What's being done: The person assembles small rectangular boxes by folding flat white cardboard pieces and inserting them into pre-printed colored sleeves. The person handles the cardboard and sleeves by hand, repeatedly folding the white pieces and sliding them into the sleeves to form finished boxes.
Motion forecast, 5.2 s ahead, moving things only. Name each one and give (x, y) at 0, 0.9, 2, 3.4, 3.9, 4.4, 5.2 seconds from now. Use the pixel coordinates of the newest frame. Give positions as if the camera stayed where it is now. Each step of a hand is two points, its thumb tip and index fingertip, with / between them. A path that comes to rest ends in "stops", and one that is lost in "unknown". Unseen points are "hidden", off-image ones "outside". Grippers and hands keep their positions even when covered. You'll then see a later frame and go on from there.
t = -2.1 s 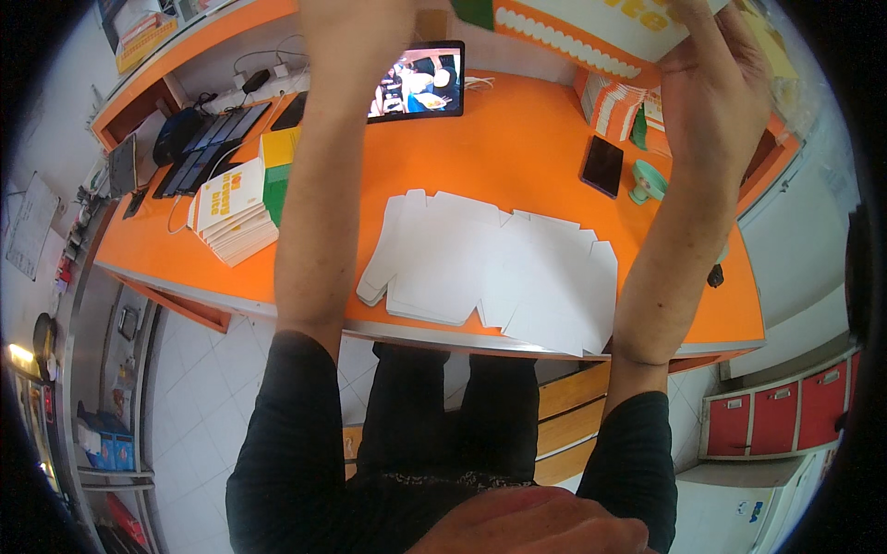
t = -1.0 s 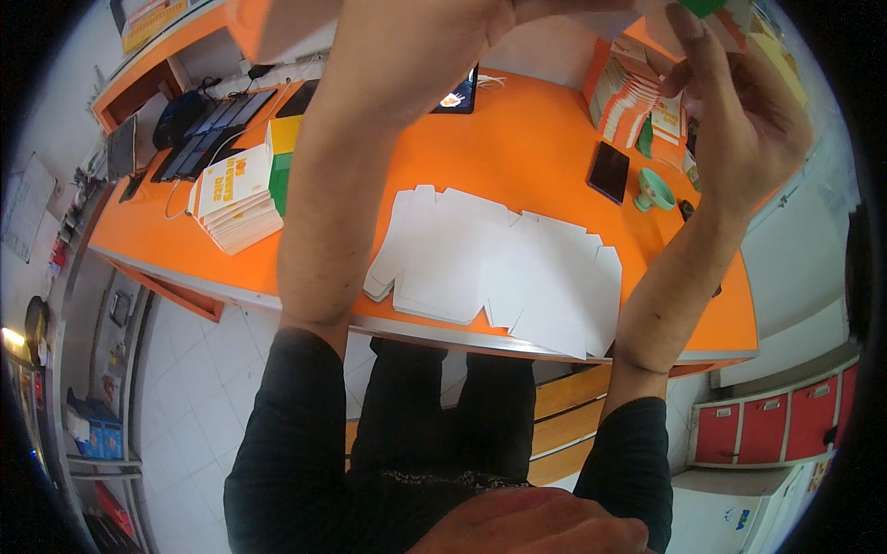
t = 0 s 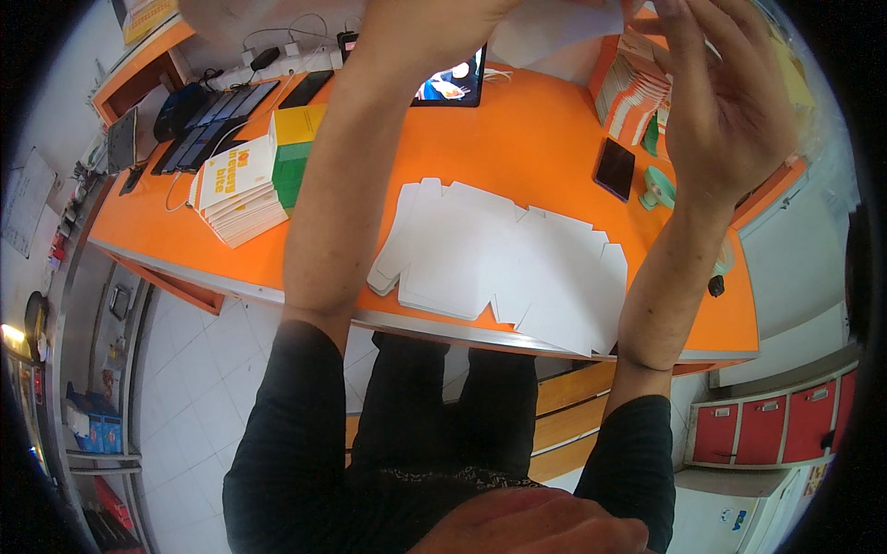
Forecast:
printed cardboard burger box: (554, 25) hidden (590, 91) (593, 73) (606, 44) (675, 59) outside
right hand: (666, 1)/outside outside (731, 8)/outside (675, 5)/outside (682, 11)/outside (744, 38)/(742, 14) outside

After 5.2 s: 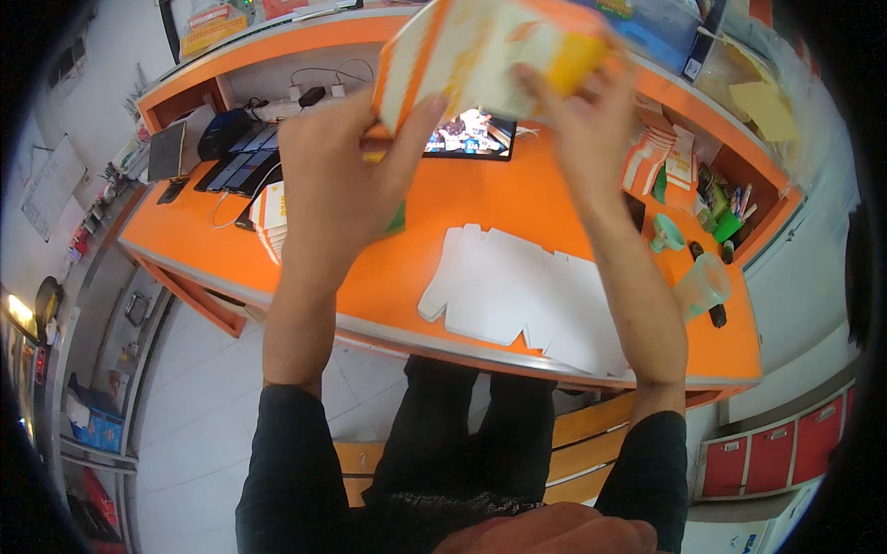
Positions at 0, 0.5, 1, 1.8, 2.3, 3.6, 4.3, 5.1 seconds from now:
printed cardboard burger box: (485, 58) (329, 183) (336, 192) (327, 189) (317, 195) stops
stack of flat white cardboard blanks: (534, 294) (534, 294) (534, 294) (532, 296) (528, 305) (536, 281) (550, 271) (522, 280)
stack of nested printed boxes: (273, 229) (273, 229) (321, 230) stops
left hand: (435, 98)/(413, 84) (267, 188)/(223, 156) (326, 241)/(332, 177) (328, 231)/(284, 165) (475, 275)/(447, 225) (445, 276)/(431, 236) (470, 320)/(458, 297) (439, 342)/(418, 299)
right hand: (518, 71)/(583, 35) (340, 159)/(357, 129) (330, 180)/(354, 153) (600, 327)/(601, 261) (585, 329)/(596, 274) (653, 292)/(674, 231) (619, 283)/(624, 275) (610, 264)/(614, 252)

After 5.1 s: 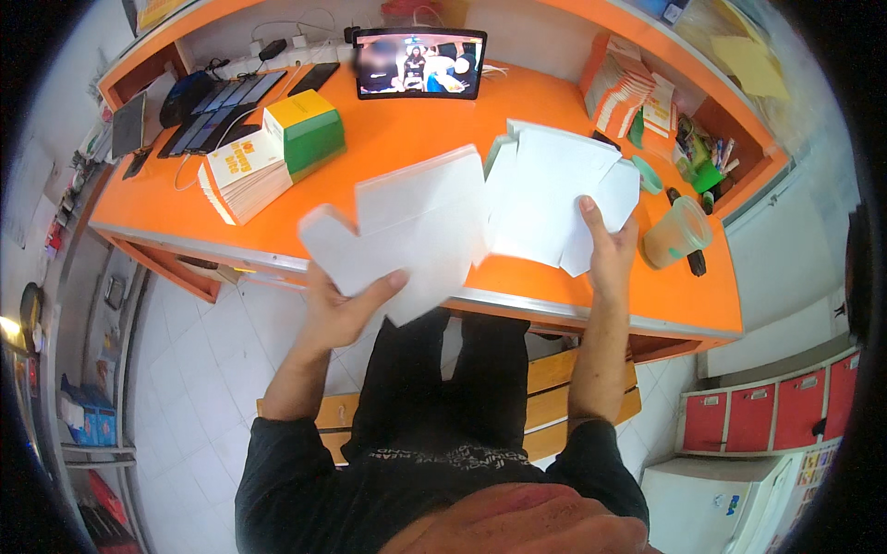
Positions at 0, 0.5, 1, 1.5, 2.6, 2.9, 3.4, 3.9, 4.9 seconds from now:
stack of flat white cardboard blanks: (485, 211) (461, 220) (461, 224) (464, 229) (464, 233) (500, 279) (495, 262) (484, 265) (479, 278)
left hand: (400, 279)/(377, 236) (352, 227)/(326, 184) (501, 194)/(512, 143) (486, 192)/(492, 180) (477, 163)/(465, 142) (473, 200)/(471, 198) (475, 177)/(481, 149) (461, 184)/(461, 163) (452, 200)/(442, 187)
right hand: (581, 198)/(586, 188) (585, 222)/(576, 217) (573, 226)/(571, 217) (540, 204)/(538, 188) (581, 180)/(562, 176) (548, 181)/(533, 182) (535, 183)/(524, 172) (531, 199)/(527, 171) (514, 195)/(504, 176)

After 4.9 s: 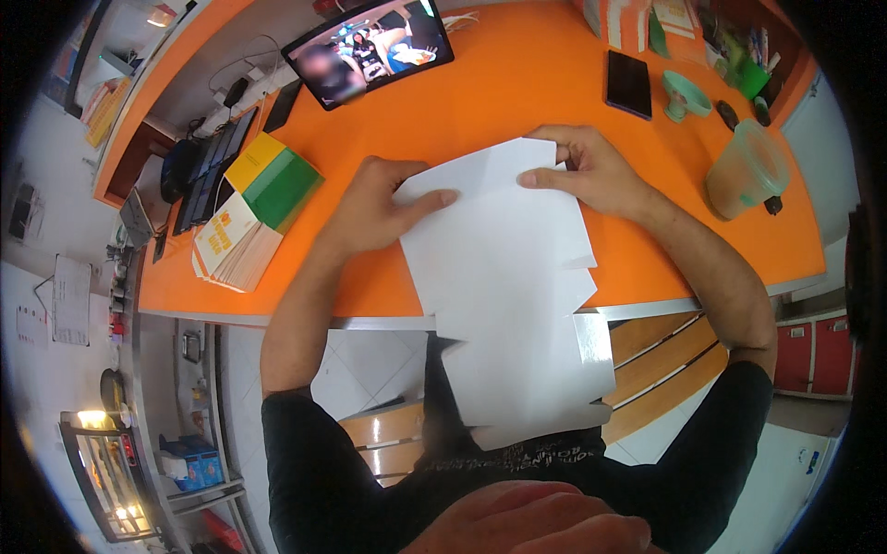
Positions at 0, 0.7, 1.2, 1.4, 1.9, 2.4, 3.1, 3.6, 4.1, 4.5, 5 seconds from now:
stack of flat white cardboard blanks: (506, 291) (561, 257) (547, 211) (535, 199) (545, 218) (524, 223) (580, 212) (568, 220) (505, 236) (545, 229) (533, 229)
left hand: (450, 204)/(438, 187) (462, 145)/(470, 156) (433, 118)/(446, 127) (438, 106)/(451, 116) (449, 127)/(452, 133) (360, 196)/(387, 197) (491, 292)/(483, 217) (484, 265)/(487, 201) (468, 301)/(459, 237) (484, 255)/(477, 197) (477, 212)/(476, 183)
right hand: (523, 176)/(506, 152) (493, 177)/(516, 170) (469, 149)/(463, 135) (493, 138)/(489, 105) (522, 180)/(510, 166) (534, 287)/(567, 211) (621, 252)/(642, 197) (600, 245)/(609, 204) (622, 200)/(624, 149) (597, 178)/(590, 149) (582, 200)/(577, 176)

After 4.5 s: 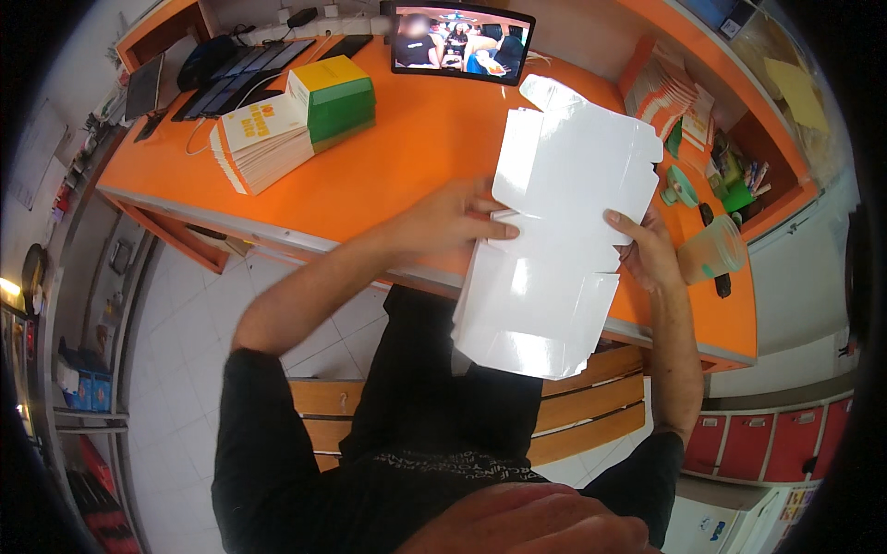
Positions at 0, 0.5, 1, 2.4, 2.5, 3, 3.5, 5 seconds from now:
stack of flat white cardboard blanks: (561, 235) (542, 237) (531, 262) (525, 177) stops
printed cardboard burger box: hidden hidden hidden (396, 289) (428, 343) (346, 331) (357, 364) (345, 349)
left hand: (516, 234)/(512, 192) (502, 206)/(505, 185) (503, 225)/(507, 204) (422, 328)/(415, 307) (402, 333)/(402, 315) (351, 363)/(357, 341) (376, 375)/(372, 354) (366, 390)/(346, 365)
right hand: (609, 213)/(606, 194) (585, 229)/(586, 211) (585, 257)/(575, 237) (520, 352)/(542, 323) (504, 354)/(505, 343) (412, 376)/(405, 367) (428, 373)/(436, 369) (402, 377)/(405, 337)

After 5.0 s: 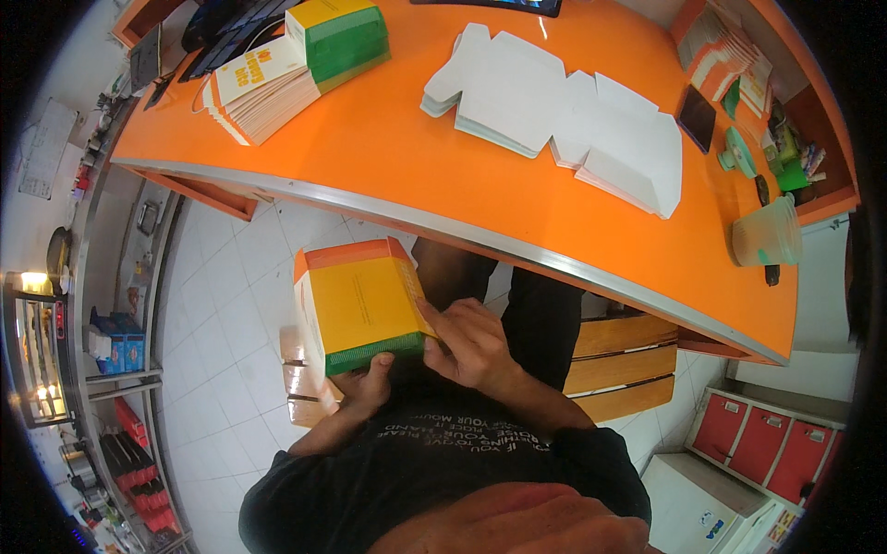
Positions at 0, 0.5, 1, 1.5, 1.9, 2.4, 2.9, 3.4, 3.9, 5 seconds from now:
printed cardboard burger box: (358, 307) (348, 301) (336, 347) (361, 313) (355, 308) (345, 300) (357, 308) (401, 309) (376, 304) (345, 309)
left hand: (380, 352)/(360, 323) (380, 338)/(366, 318) (397, 358)/(377, 323) (327, 309)/(350, 297) (353, 357)/(348, 306) (365, 330)/(357, 317) (389, 341)/(387, 330) (406, 371)/(410, 346) (367, 353)/(372, 328) (380, 352)/(343, 308)
right hand: (419, 339)/(422, 297) (395, 357)/(392, 338) (396, 350)/(397, 344) (389, 343)/(374, 318) (396, 346)/(393, 328) (407, 350)/(411, 340) (400, 346)/(404, 338) (410, 344)/(411, 311) (398, 370)/(388, 331) (398, 355)/(401, 347)

